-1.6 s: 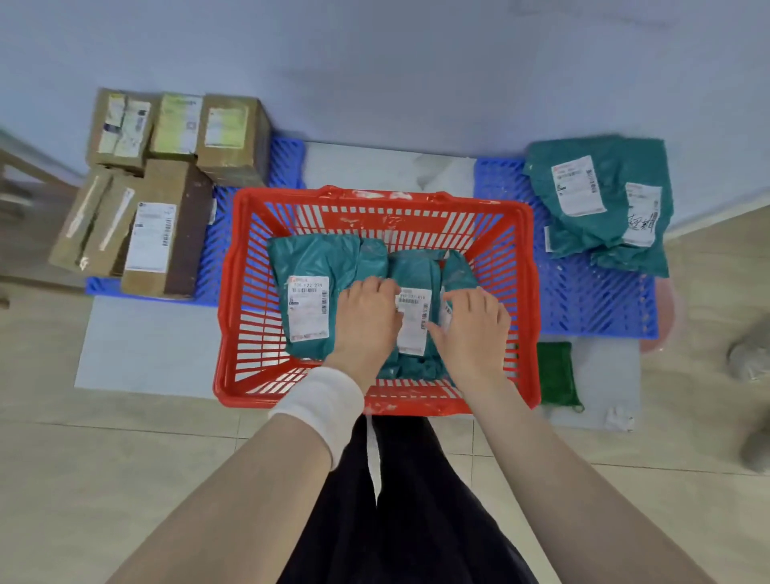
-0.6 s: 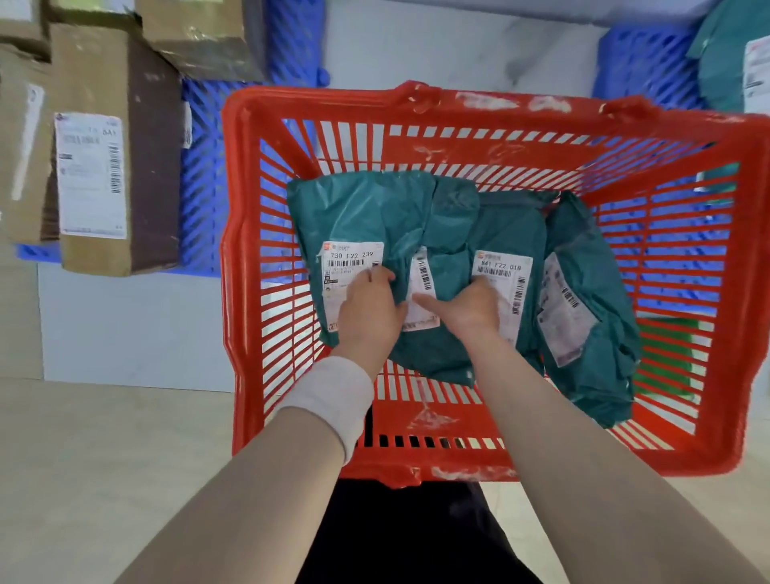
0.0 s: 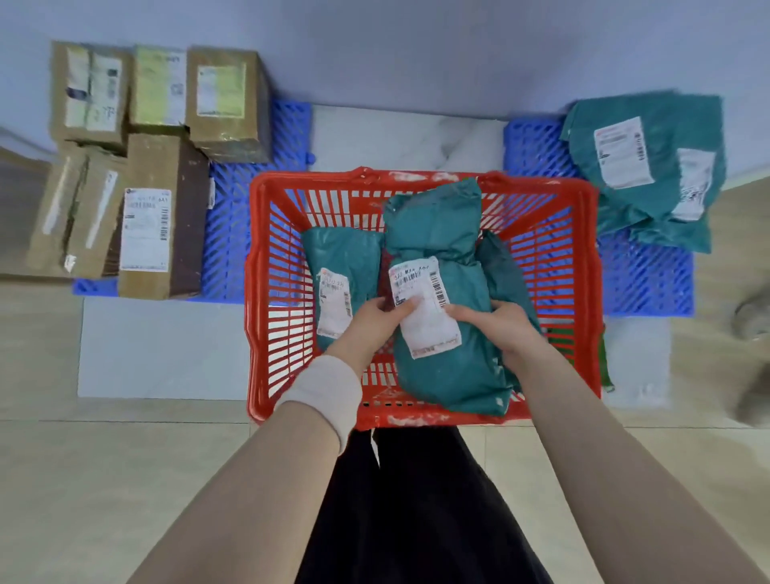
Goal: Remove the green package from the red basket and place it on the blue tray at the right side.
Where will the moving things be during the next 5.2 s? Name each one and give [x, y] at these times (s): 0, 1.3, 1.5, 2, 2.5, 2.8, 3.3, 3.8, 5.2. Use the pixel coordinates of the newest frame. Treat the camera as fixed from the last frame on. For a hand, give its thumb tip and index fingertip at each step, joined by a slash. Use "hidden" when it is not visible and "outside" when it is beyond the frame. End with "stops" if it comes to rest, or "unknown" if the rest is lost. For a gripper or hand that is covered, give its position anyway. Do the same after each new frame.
green mailer package with folded top: [443, 301] [674, 162] [649, 153] [619, 153] [634, 144] stops
wide flat green mailer package: [342, 283] [342, 283] [342, 283] [342, 283] [342, 283] [342, 283] [342, 283] [368, 296] [558, 278]
left hand: [422, 299]/[408, 304] [664, 167]/[632, 179] [640, 156]/[609, 168] [607, 159]/[588, 165] [638, 169]/[608, 158] [644, 200]/[633, 171] [501, 265]/[492, 235] [365, 307]/[345, 292] [567, 306]/[516, 284]
right hand: [442, 308]/[457, 306] [692, 164]/[690, 173] [672, 151]/[674, 163] [638, 152]/[647, 163] [681, 172]/[701, 161] [674, 203]/[696, 179] [530, 281]/[546, 256] [395, 312]/[422, 302] [595, 301]/[604, 305]

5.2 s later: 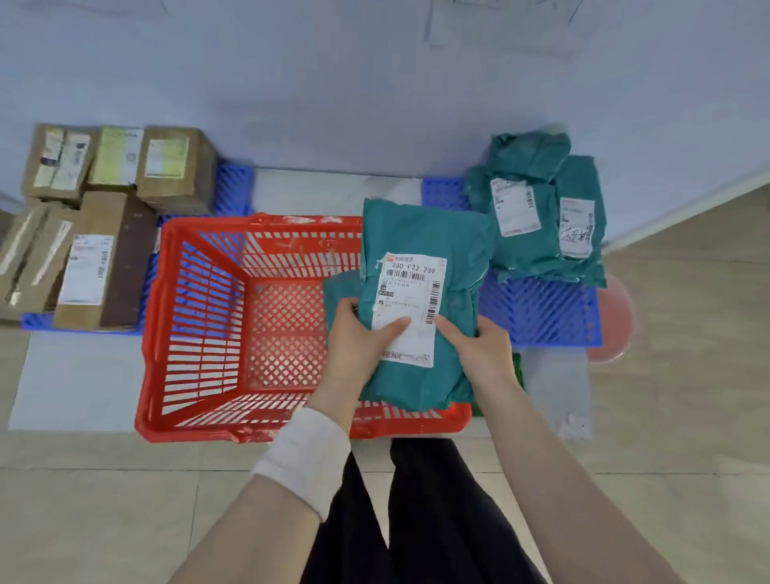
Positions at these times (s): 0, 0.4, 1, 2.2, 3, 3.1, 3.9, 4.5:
wide flat green mailer package: [421, 301] [509, 281] [570, 224] [542, 197] stops
narrow green mailer package: [342, 299] [342, 299] [342, 299] [342, 299] [342, 299] [342, 299] [357, 334] [349, 350]
left hand: [408, 320]/[372, 304] [496, 299]/[459, 274] [562, 239]/[526, 231] [541, 237]/[512, 217] [369, 311]/[360, 284] [357, 320]/[345, 296] [348, 341]/[338, 347] [333, 342]/[323, 346]
right hand: [432, 315]/[439, 319] [520, 301]/[529, 297] [588, 232]/[592, 234] [567, 238]/[590, 218] [390, 328]/[413, 299] [376, 338]/[402, 310] [352, 337]/[387, 341] [351, 345]/[364, 345]

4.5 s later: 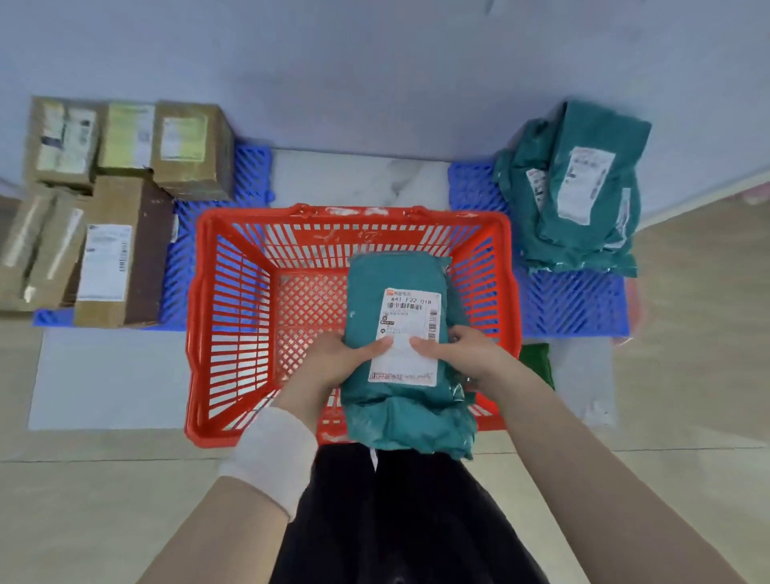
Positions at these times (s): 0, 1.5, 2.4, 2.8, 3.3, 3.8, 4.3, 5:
narrow green mailer package: [405, 349] [516, 198] [486, 207] stops
tapered green mailer package: [457, 315] [457, 315] [457, 315] [457, 315] [444, 326] [436, 332] [480, 319] [653, 320]
left hand: [391, 343]/[377, 345] [513, 184]/[492, 168] [516, 184]/[501, 168] [490, 247]/[476, 234] [413, 329]/[401, 323] [408, 322]/[381, 324] [454, 300]/[450, 304] [635, 317]/[621, 323]
right hand: [412, 346]/[425, 346] [524, 199]/[552, 181] [537, 206]/[553, 190] [526, 251]/[540, 233] [435, 333]/[464, 312] [452, 318]/[449, 310] [515, 314]/[520, 314] [707, 347]/[693, 336]

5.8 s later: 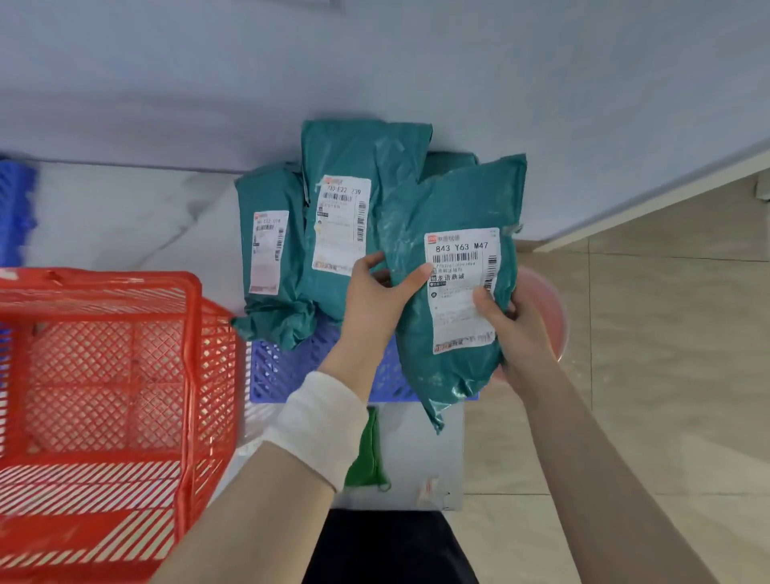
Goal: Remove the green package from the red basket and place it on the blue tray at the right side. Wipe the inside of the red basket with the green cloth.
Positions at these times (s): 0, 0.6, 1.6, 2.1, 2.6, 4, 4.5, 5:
tapered green mailer package: [457, 283] [370, 405] [359, 377] stops
green cloth: [367, 452] [367, 452] [367, 452] [348, 436] outside outside [29, 261] outside
red plastic basket: [90, 415] [90, 415] [90, 415] [90, 415] [90, 415] [140, 403] [141, 388] [144, 394]
left hand: [427, 264]/[390, 254] [350, 424]/[343, 415] [329, 455]/[313, 448] [330, 436]/[312, 428] outside outside outside outside
right hand: [467, 292]/[472, 277] [413, 421]/[425, 412] [403, 447]/[444, 427] [353, 440]/[382, 433] outside/[328, 572] outside outside/[5, 241] outside

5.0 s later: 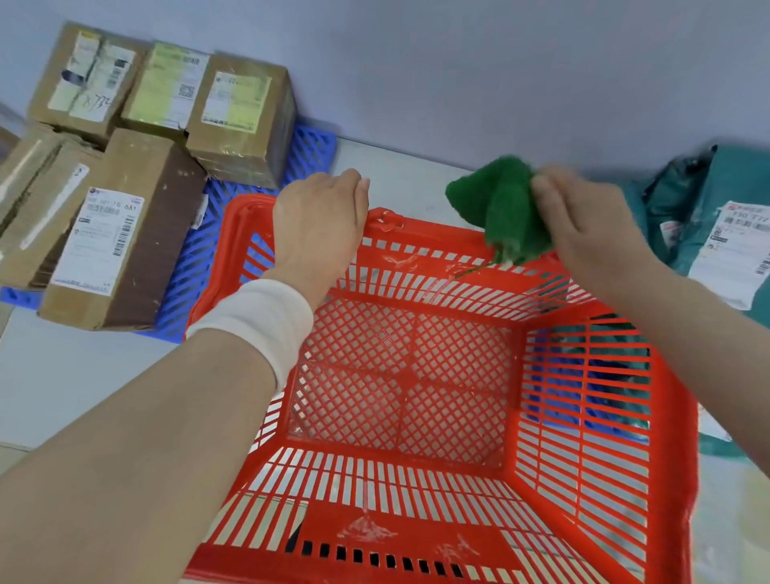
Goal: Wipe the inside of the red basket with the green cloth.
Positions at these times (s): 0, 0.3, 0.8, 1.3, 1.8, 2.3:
green cloth: [503, 211] [490, 250] [554, 265] [627, 271] [635, 280] [544, 259]
red plastic basket: [421, 391] [409, 388] stops
right hand: [524, 176]/[511, 202] [468, 234]/[489, 229] [546, 252]/[544, 220] [600, 271]/[602, 242] [622, 267]/[623, 238] [525, 254]/[535, 239]

